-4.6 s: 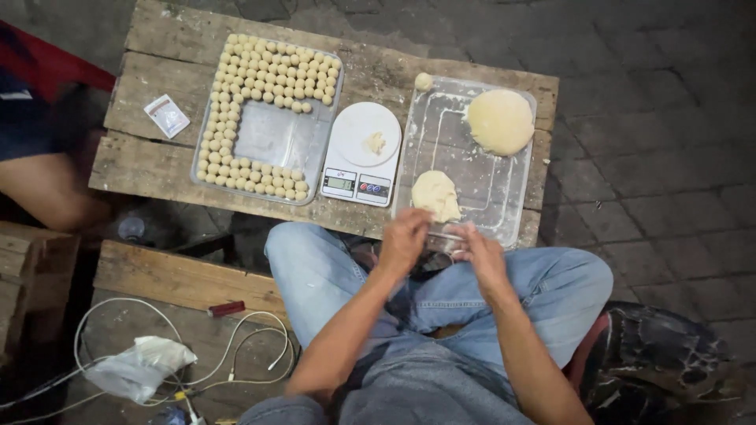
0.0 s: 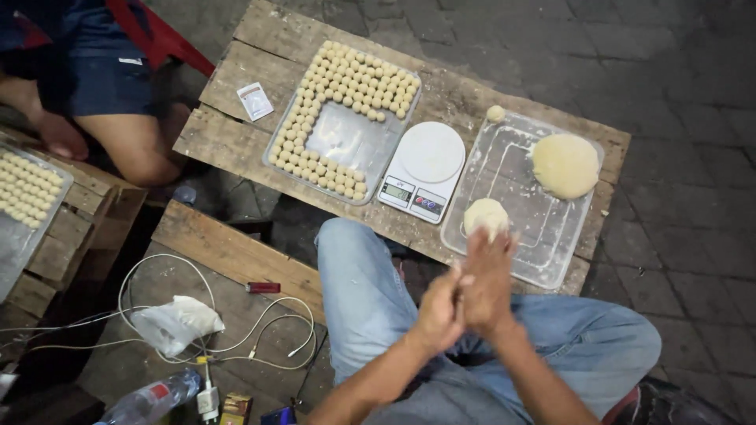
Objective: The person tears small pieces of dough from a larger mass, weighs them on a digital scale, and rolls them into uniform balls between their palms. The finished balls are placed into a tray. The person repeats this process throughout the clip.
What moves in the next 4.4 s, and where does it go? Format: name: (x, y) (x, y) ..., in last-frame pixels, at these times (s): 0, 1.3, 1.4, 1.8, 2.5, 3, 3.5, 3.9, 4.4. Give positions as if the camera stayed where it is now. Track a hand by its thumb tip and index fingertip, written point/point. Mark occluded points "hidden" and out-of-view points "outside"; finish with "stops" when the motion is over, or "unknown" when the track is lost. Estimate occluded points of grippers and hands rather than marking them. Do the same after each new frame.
smaller flattened dough lump: (486, 217) (486, 217) (486, 217) (484, 223) (510, 207) (514, 201) (512, 207) stops
left hand: (472, 287)/(482, 275) (387, 194)/(386, 167) (421, 217)/(424, 198) (463, 248)/(469, 240) (462, 250)/(466, 242) (485, 235)/(504, 213) (485, 241)/(515, 221) (507, 243)/(525, 218) (521, 243)/(519, 232)
right hand: (470, 270)/(480, 225) (510, 253)/(527, 237) (500, 245)/(521, 226) (480, 222)/(496, 208) (504, 246)/(512, 228) (499, 228)/(518, 215) (503, 249)/(508, 240) (528, 249)/(528, 240) (513, 252)/(518, 238)

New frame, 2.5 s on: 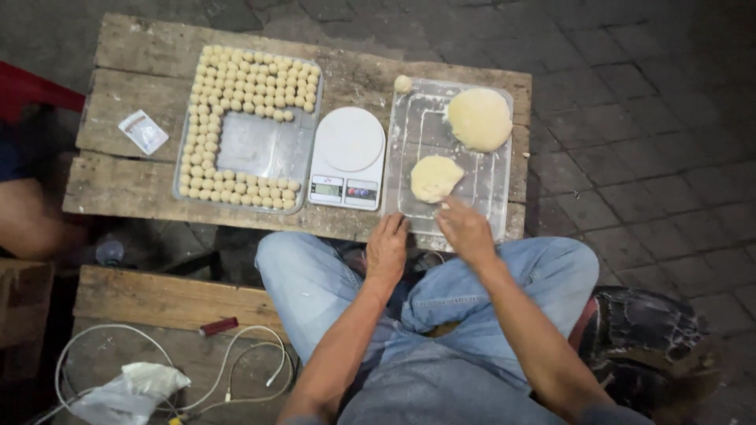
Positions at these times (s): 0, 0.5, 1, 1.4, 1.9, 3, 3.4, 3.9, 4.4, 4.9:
small dough piece: hidden hidden hidden (456, 205) (451, 207) (464, 212) (458, 215) (457, 204) (405, 170) (360, 141)
left hand: (405, 231)/(406, 222) (422, 211)/(433, 185) (425, 215)/(447, 188) (443, 213)/(452, 185) (455, 210)/(452, 200) (440, 198)/(440, 174) (447, 194)/(446, 189) (452, 219)/(449, 197) (362, 147)/(357, 140) (352, 146)/(348, 136)
right hand: (441, 217)/(443, 198) (436, 198)/(450, 182) (445, 218)/(447, 208) (465, 213)/(463, 203) (451, 220)/(453, 205) (469, 213)/(472, 203) (459, 216)/(465, 206) (478, 211)/(481, 197) (483, 214)/(472, 206) (466, 227)/(462, 220)

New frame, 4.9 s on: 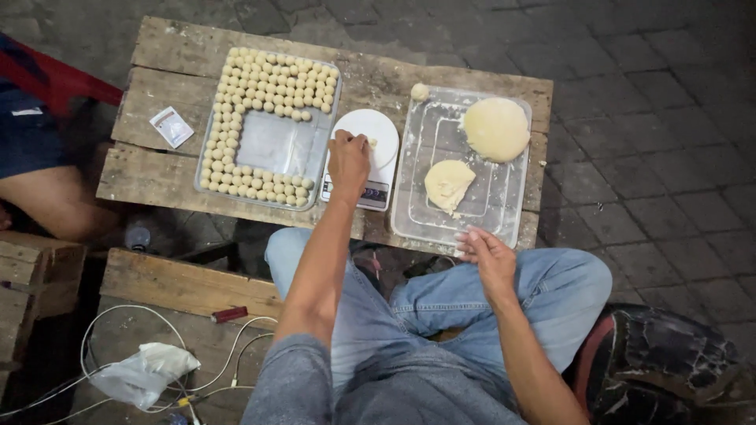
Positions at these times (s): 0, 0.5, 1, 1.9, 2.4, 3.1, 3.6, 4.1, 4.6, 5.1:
small dough piece: (372, 143) (433, 246) (434, 246) hidden hidden hidden hidden hidden hidden hidden
left hand: (364, 147)/(361, 138) (430, 245)/(431, 236) (430, 251)/(425, 240) (449, 267)/(458, 255) (419, 248)/(441, 216) (435, 248)/(456, 235) (441, 267)/(447, 227) (444, 265)/(456, 257) (434, 252)/(457, 259) (435, 272)/(439, 262)
right hand: (473, 234)/(470, 227) (442, 244)/(446, 237) (438, 254)/(443, 240) (433, 246)/(427, 212) (416, 306)/(413, 243) (427, 305)/(424, 249) (433, 308)/(431, 243) (449, 296)/(451, 234) (439, 299)/(447, 244) (418, 308)/(416, 251)

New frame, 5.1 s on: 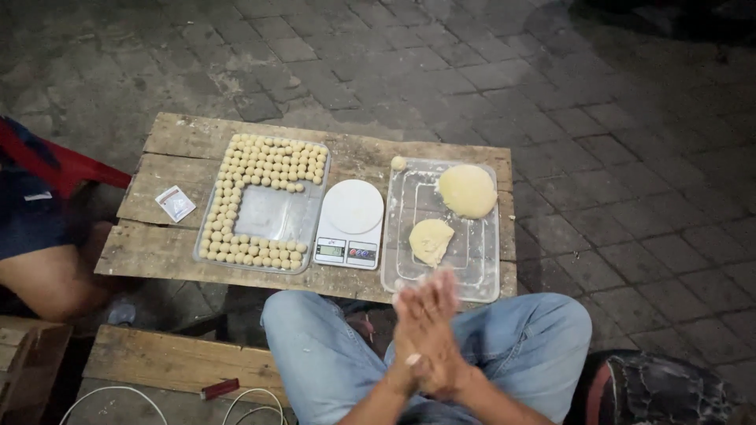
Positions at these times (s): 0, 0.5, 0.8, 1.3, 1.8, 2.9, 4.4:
smaller flattened dough lump: (431, 241) (431, 241) (431, 241) (431, 241) (431, 241) (431, 241) (421, 257)
left hand: (428, 326)/(431, 316) (439, 330)/(442, 309) (437, 317)/(445, 310) (311, 260)/(310, 255) (239, 231)/(236, 223) (277, 247)/(277, 219) (420, 296)/(424, 283)
right hand: (414, 352)/(408, 298) (424, 322)/(425, 270) (421, 321)/(422, 265) (472, 312)/(481, 288) (470, 311)/(477, 289) (468, 293)/(473, 283) (416, 271)/(427, 253)

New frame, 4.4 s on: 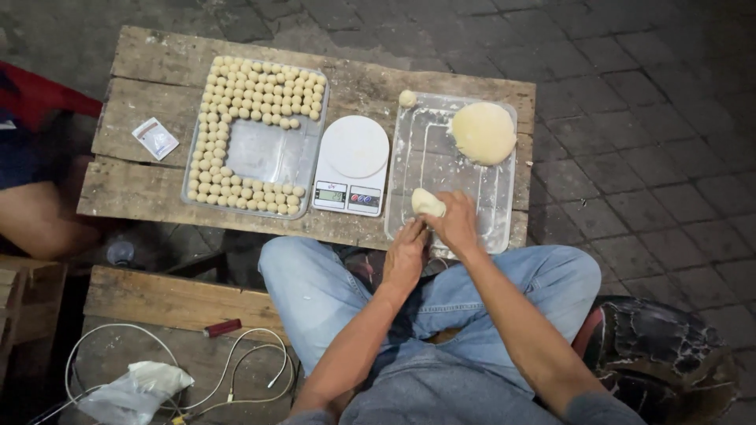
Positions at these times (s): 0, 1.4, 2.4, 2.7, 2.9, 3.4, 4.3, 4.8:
smaller flattened dough lump: (428, 203) (451, 233) (429, 191) stops
small dough piece: hidden hidden hidden hidden (449, 225) (417, 199) (357, 151) (438, 249)
left hand: (424, 243)/(430, 230) (452, 218)/(440, 204) (423, 206)/(439, 185) (430, 214)/(442, 193) (431, 212)/(444, 192) (443, 229)/(447, 216) (359, 157)/(347, 147) (436, 251)/(436, 245)
right hand: (421, 217)/(434, 198) (443, 235)/(459, 219) (435, 202)/(445, 186) (441, 208)/(446, 203) (447, 225)/(452, 217) (483, 220)/(473, 209) (472, 244)/(472, 234) (443, 264)/(447, 242)

